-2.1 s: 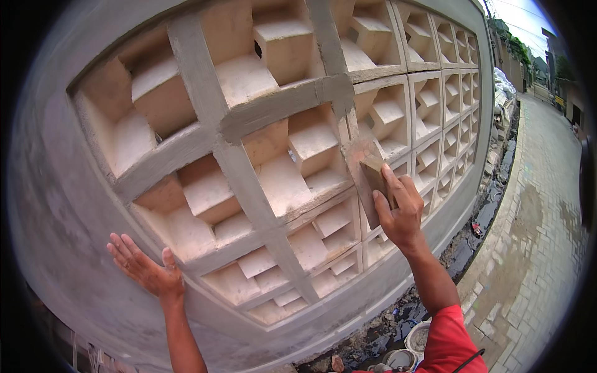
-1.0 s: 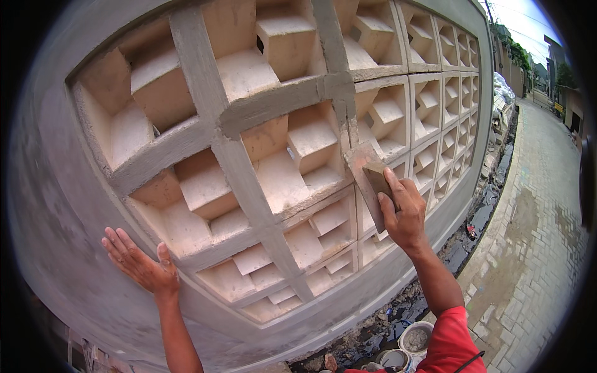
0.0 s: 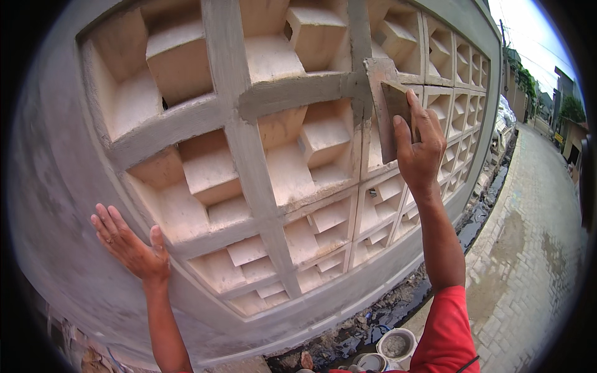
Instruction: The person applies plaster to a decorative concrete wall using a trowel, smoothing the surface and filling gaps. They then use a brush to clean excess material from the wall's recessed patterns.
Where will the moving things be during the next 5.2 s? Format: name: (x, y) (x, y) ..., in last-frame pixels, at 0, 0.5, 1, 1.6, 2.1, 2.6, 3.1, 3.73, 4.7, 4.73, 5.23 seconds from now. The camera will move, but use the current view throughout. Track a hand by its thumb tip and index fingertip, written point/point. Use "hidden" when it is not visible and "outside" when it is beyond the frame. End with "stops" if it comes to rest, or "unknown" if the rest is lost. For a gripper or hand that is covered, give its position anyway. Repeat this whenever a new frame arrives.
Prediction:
steel plastering trowel with wooden handle: (390, 109) (399, 188) (369, 163) (368, 149) (379, 168) (368, 159) (371, 169) (381, 128) (378, 170) (380, 164) (371, 158)
right hand: (401, 120)/(410, 89) (417, 192)/(413, 166) (385, 173)/(388, 156) (386, 157)/(386, 143) (392, 178)/(390, 157) (370, 173)/(387, 144) (372, 183)/(386, 156) (383, 142)/(388, 108) (384, 180)/(378, 150) (386, 172)/(381, 140) (379, 169)/(373, 136)

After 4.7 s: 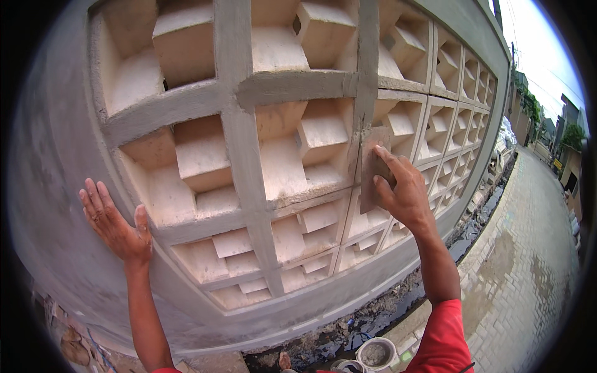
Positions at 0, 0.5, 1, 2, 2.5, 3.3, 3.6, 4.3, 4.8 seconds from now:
steel plastering trowel with wooden handle: (376, 169) (367, 162) (377, 108) (373, 184) (411, 84) (399, 72) (387, 147) (321, 113) (345, 129)
right hand: (381, 178)/(379, 145) (374, 173)/(371, 140) (383, 117)/(380, 83) (379, 188)/(376, 153) (421, 64)/(402, 50) (406, 51)/(383, 41) (408, 146)/(392, 121) (334, 114)/(346, 98) (351, 128)/(363, 104)

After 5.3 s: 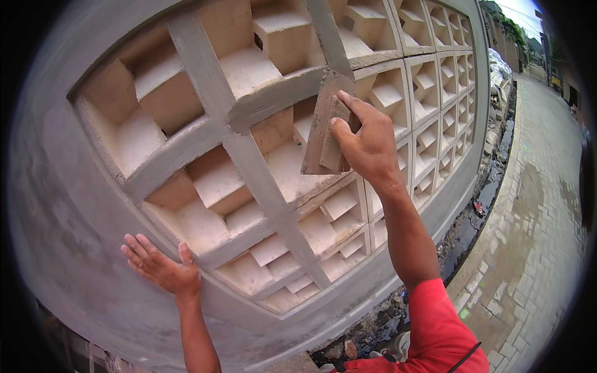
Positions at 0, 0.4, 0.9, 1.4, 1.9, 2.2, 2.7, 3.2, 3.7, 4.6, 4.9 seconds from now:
steel plastering trowel with wooden handle: (329, 124) (295, 151) (336, 116) (360, 123) (366, 48) (360, 54) (376, 32) (369, 101) (341, 23) (343, 31) (354, 109)
right hand: (334, 126)/(337, 100) (310, 137)/(314, 107) (340, 115)/(335, 85) (369, 122)/(356, 98) (367, 37)/(351, 23) (347, 44)/(352, 45) (382, 24)/(360, 2) (377, 93)/(359, 67) (344, 12)/outside (352, 24)/(334, 7) (363, 112)/(349, 88)

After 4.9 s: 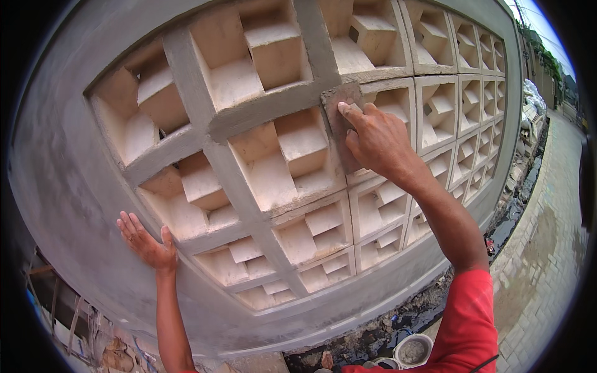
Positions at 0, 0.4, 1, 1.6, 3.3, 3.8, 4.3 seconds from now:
steel plastering trowel with wooden handle: (348, 128) (358, 159) (228, 164) (232, 161) outside outside (395, 360)
left hand: (161, 227)/(130, 213) (164, 225)/(132, 212) (169, 222)/(135, 209) (174, 228)/(142, 208) (170, 218)/(153, 203) unknown
right hand: (356, 132)/(346, 104) (371, 158)/(367, 127) (230, 168)/(243, 138) (241, 156)/(257, 129) outside outside (397, 365)/(401, 355)

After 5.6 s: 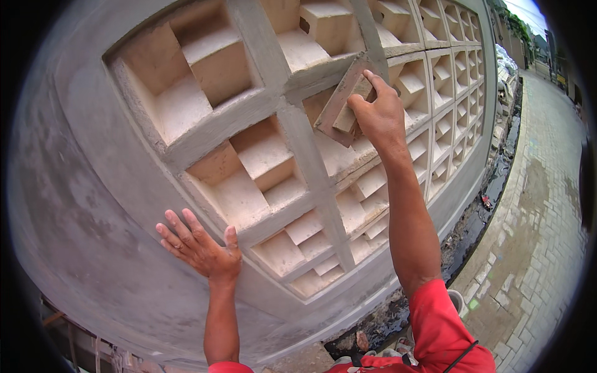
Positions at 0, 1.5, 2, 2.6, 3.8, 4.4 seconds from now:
steel plastering trowel with wooden handle: (347, 100) (327, 116) (322, 117) (317, 128) (366, 100) (382, 58)
right hand: (351, 101)/(363, 77) (334, 116)/(345, 91) (329, 117)/(336, 88) (325, 136)/(325, 102) (391, 115)/(359, 83) (400, 74)/(366, 64)

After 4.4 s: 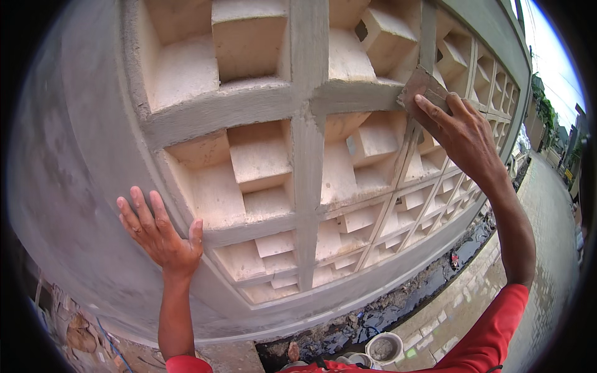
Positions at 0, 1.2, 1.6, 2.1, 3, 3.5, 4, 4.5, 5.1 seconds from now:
steel plastering trowel with wooden handle: (431, 101) (462, 114) (379, 80) (463, 110) (410, 120) (425, 119) (359, 104) (390, 113) (443, 101)
right hand: (441, 125)/(413, 99) (486, 120)/(445, 88) (420, 71)/(377, 67) (480, 111)/(442, 88) (427, 130)/(395, 108) (441, 132)/(414, 106) (390, 117)/(353, 101) (418, 126)/(390, 108) (464, 104)/(427, 80)

